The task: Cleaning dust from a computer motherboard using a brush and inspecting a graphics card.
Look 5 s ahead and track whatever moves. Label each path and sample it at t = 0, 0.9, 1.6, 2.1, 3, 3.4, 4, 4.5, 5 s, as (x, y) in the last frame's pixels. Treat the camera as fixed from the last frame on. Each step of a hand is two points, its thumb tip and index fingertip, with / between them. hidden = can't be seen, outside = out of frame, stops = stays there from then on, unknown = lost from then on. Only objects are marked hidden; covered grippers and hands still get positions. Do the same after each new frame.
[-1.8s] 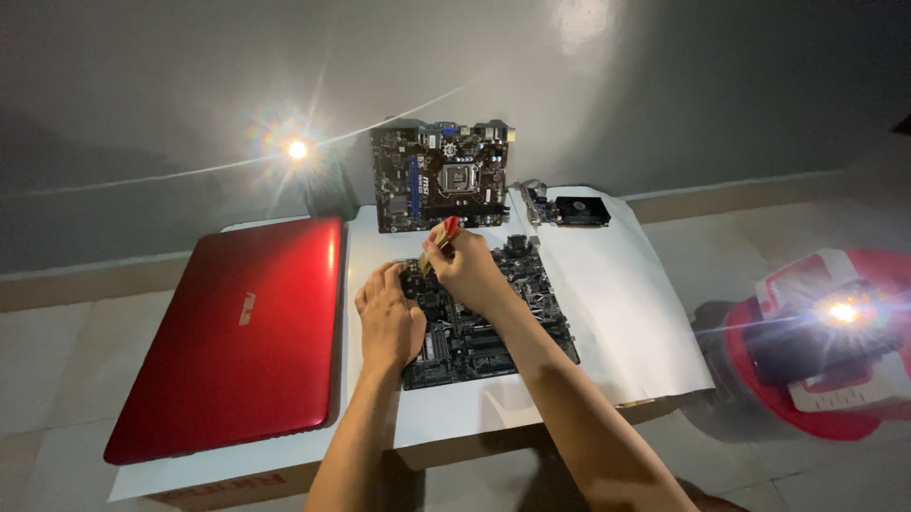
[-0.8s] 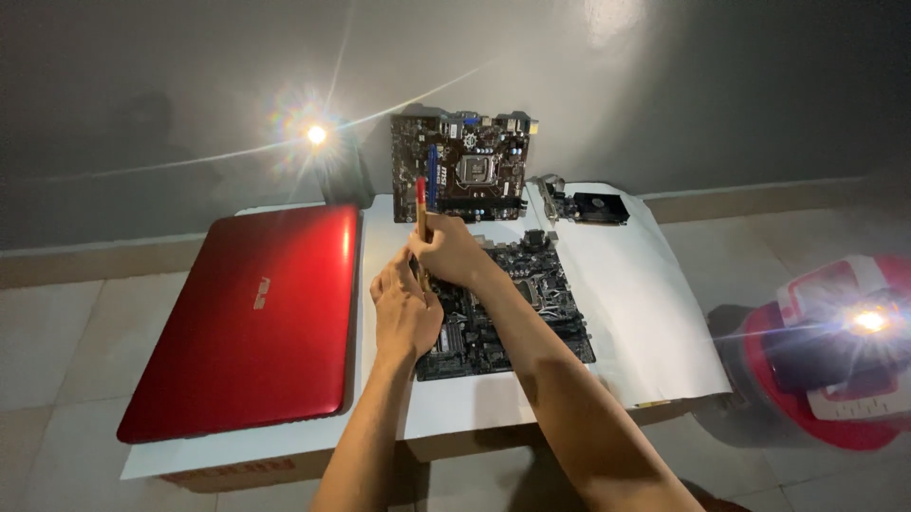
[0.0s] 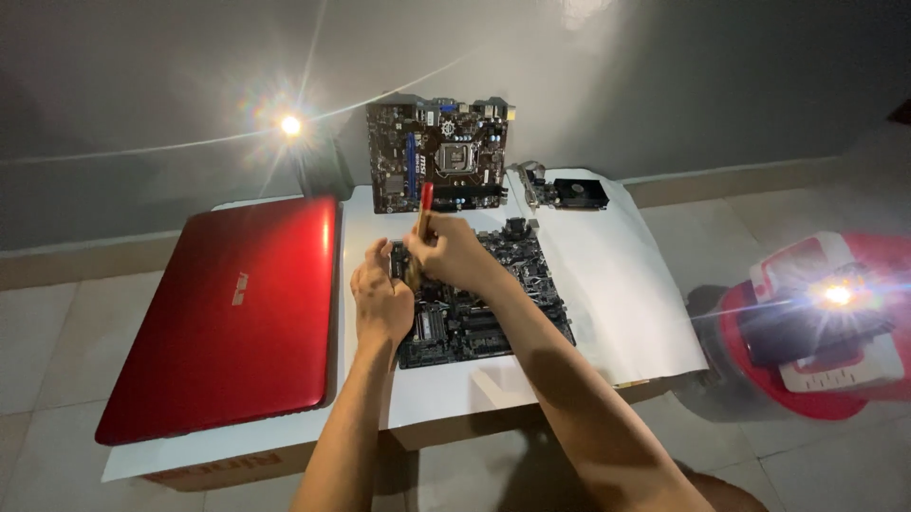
wooden paintbrush with red tip: (421, 233) (444, 258) (459, 256) (472, 264) stops
left hand: (388, 289)/(385, 242) (395, 286)/(384, 242) (396, 269)/(405, 248) (401, 267)/(405, 254) (401, 310)/(401, 269) (397, 293)/(394, 267) (378, 273)/(389, 267) (381, 292)/(385, 267) (388, 272)/(385, 249)
right hand: (412, 233)/(418, 255) (432, 265)/(436, 277) (444, 257)/(445, 262) (455, 267)/(459, 272) (457, 268)/(458, 269) (458, 265)/(460, 271) (461, 266)/(463, 268) stops

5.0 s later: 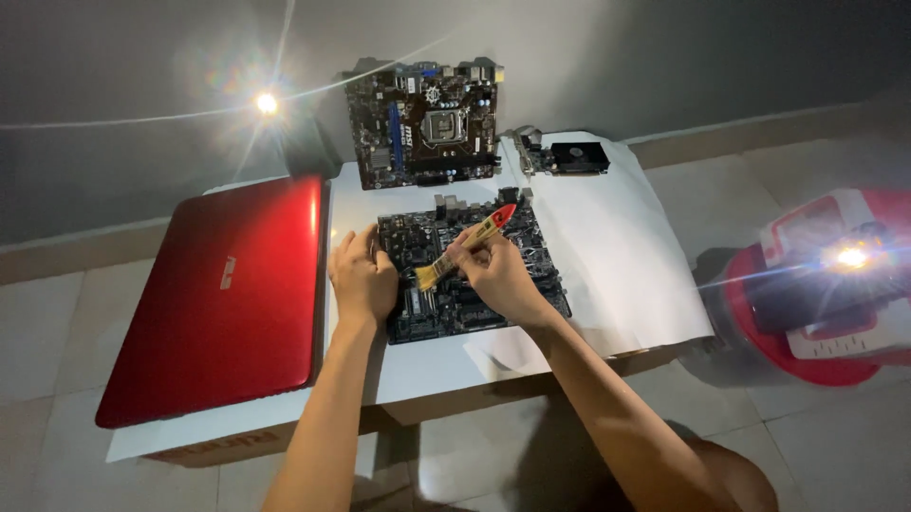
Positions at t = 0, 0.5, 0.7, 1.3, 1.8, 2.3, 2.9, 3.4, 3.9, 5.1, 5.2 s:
wooden paintbrush with red tip: (467, 245) (444, 242) (442, 243) (444, 240) (438, 219) (433, 226) (440, 230) (434, 228) (433, 236) (448, 242) (457, 239)
left hand: (379, 254)/(377, 229) (420, 341)/(392, 300) (420, 340)/(393, 303) (429, 341)/(392, 296) (426, 343)/(388, 301) stops
right hand: (454, 249)/(457, 250) (426, 245)/(431, 247) (422, 246)/(428, 251) (427, 239)/(435, 247) (428, 218)/(427, 221) (423, 232)/(422, 245) (432, 233)/(430, 237) (429, 233)/(422, 232) (427, 241)/(422, 245) (438, 245)/(437, 254) (446, 240)/(442, 249)

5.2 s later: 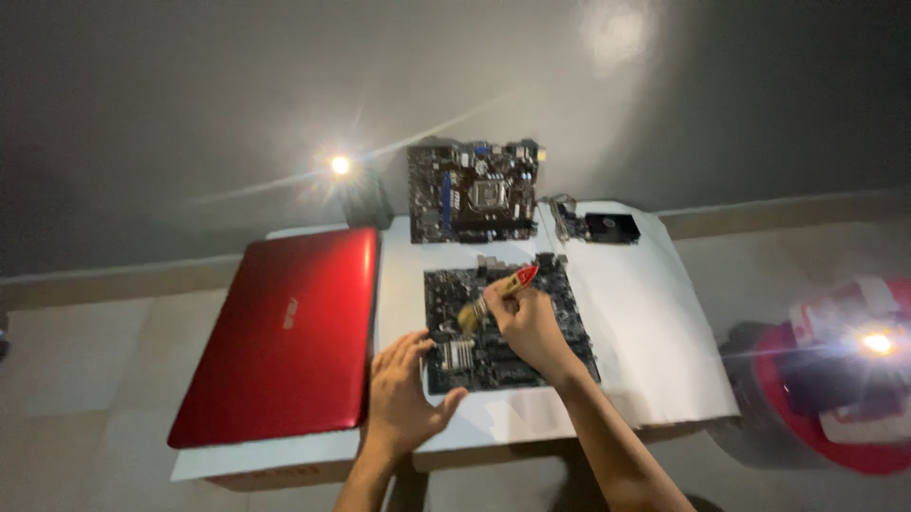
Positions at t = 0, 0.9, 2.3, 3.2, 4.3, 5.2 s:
wooden paintbrush with red tip: (498, 296) (462, 311) (506, 332) (544, 334) (460, 347) (492, 351)
right hand: (489, 297)/(484, 304) (451, 315)/(446, 323) (512, 357)/(517, 361) (556, 351)/(563, 360) (465, 362)/(456, 360) (489, 361)/(490, 365)

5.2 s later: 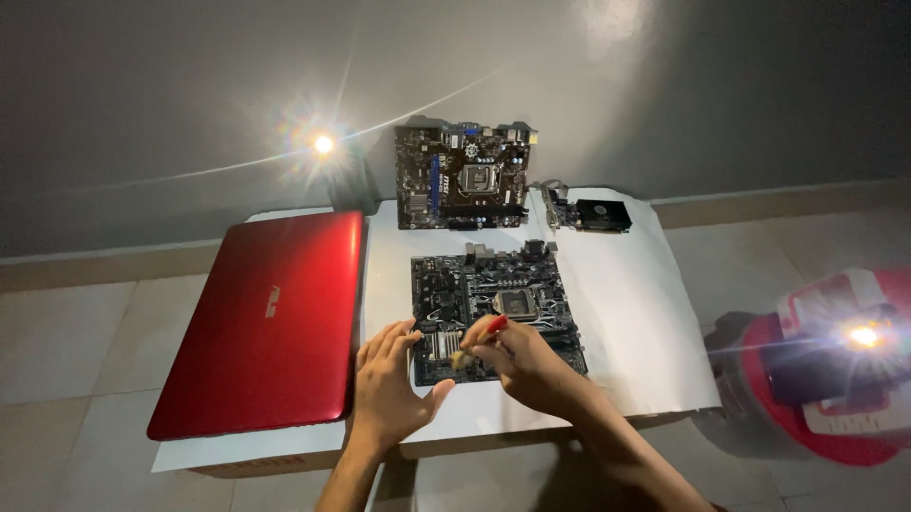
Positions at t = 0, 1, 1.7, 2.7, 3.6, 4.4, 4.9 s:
wooden paintbrush with red tip: (478, 341) (489, 341) (510, 285) (517, 293) (523, 304) (534, 292) (559, 286)
left hand: (446, 383)/(417, 337) (434, 308)/(421, 289) stops
right hand: (475, 351)/(477, 355) (487, 357)/(483, 352) (504, 294)/(497, 282) (510, 296)/(501, 306) (516, 308)/(514, 317) (529, 297)/(522, 303) (554, 280)/(552, 304)

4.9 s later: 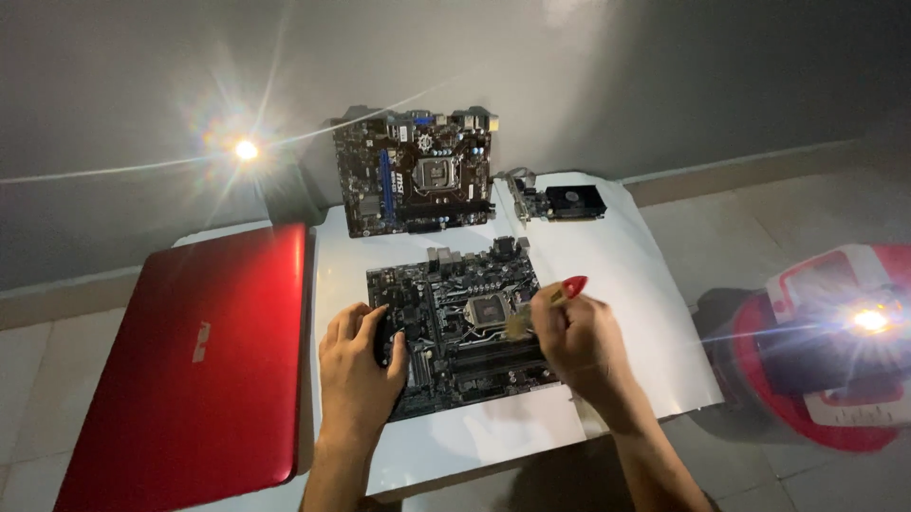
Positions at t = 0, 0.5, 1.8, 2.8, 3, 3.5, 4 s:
wooden paintbrush with red tip: (545, 306) (562, 298) (374, 366) (371, 350) (369, 352) (370, 350) (391, 389)
small graphics card with black heatsink: (559, 202) (559, 202) (559, 202) (561, 203) (571, 202) (530, 265) (464, 333)
left hand: (398, 340)/(382, 311) (397, 339)/(383, 310) (346, 324)/(370, 323) (335, 316)/(358, 325) (334, 319)/(362, 333) (335, 318)/(359, 319) (399, 367)/(419, 352)
right hand: (539, 299)/(538, 327) (551, 302)/(545, 317) (468, 280)/(474, 274) (575, 231)/(576, 198) (585, 228)/(591, 195) (548, 296)/(553, 237) (509, 368)/(507, 298)

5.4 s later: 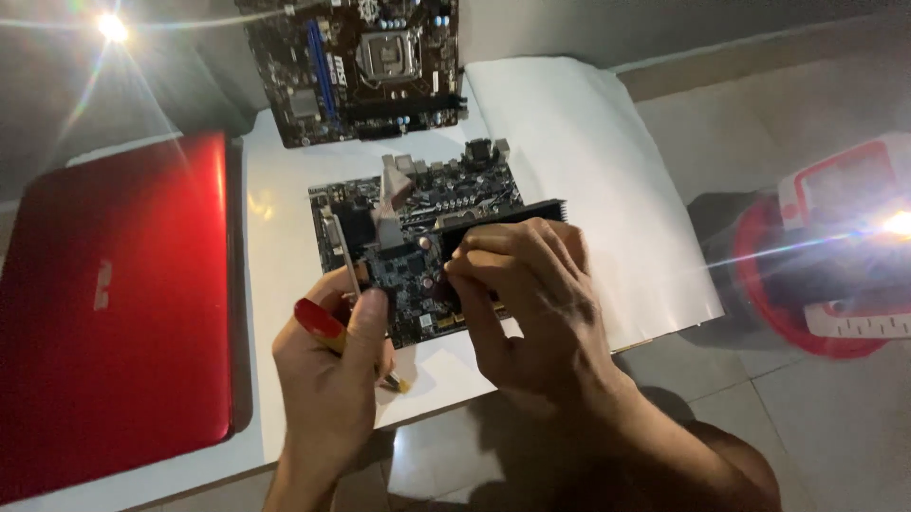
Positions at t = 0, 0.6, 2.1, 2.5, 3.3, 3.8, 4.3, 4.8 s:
wooden paintbrush with red tip: (349, 344) (349, 346) (315, 335) (317, 339) (357, 360) (386, 367) (383, 375) (431, 418)
small graphics card with black heatsink: (453, 273) (448, 280) (446, 251) (443, 253) (453, 247) (409, 293) (399, 303) (453, 341)
left hand: (375, 300)/(383, 277) (378, 303)/(385, 281) (344, 302)/(357, 274) (353, 301)/(362, 274) (386, 305)/(398, 266) (391, 323)/(416, 321) (398, 351)/(406, 321) (465, 454)/(479, 377)
right hand: (454, 276)/(454, 273) (438, 314)/(427, 279) (560, 250)/(527, 240) (560, 252)/(527, 241) (508, 292)/(551, 246) (440, 390)/(448, 398) (479, 392)/(461, 385) (520, 388)/(521, 358)

